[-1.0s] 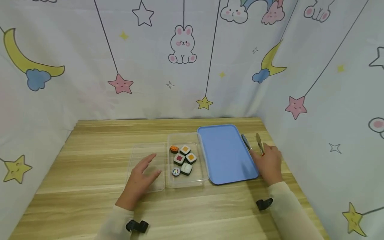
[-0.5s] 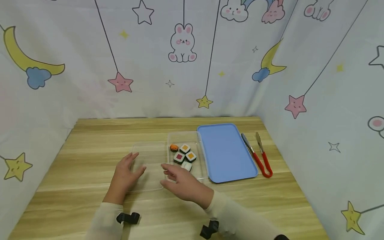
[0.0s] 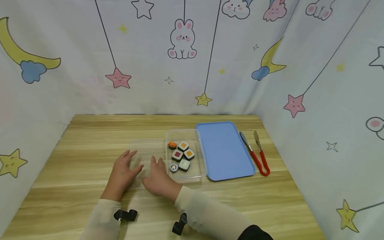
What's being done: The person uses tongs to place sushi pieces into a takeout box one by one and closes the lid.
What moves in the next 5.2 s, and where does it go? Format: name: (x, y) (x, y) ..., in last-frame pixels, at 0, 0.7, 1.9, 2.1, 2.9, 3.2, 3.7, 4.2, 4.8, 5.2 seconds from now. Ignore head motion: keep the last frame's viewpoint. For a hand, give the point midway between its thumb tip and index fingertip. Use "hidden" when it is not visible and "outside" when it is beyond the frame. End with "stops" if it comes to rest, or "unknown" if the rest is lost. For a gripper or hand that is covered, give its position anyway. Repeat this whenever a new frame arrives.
clear plastic lid: (146, 163) (145, 162) (146, 148) (150, 146) (168, 147) (171, 146) (175, 141) (177, 132) (181, 135) (185, 148)
left hand: (138, 157) (136, 157) (130, 144) (134, 143) (146, 142) (148, 140) (151, 135) (155, 134) (160, 140) (164, 148)
right hand: (147, 165) (147, 167) (161, 146) (166, 144) (181, 139) (184, 138) (189, 135) (192, 136) (197, 138) (198, 141)

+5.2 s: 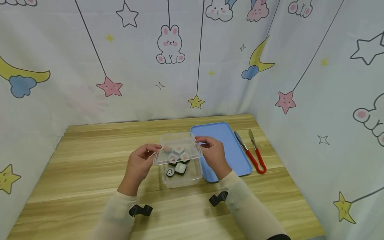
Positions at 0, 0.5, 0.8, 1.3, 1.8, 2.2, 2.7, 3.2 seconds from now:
left hand: (157, 153) (159, 159) (159, 159) (159, 159) (161, 158) (164, 157) (165, 147) (169, 142)
right hand: (191, 143) (193, 150) (194, 150) (194, 148) (192, 146) (191, 147) (186, 140) (182, 142)

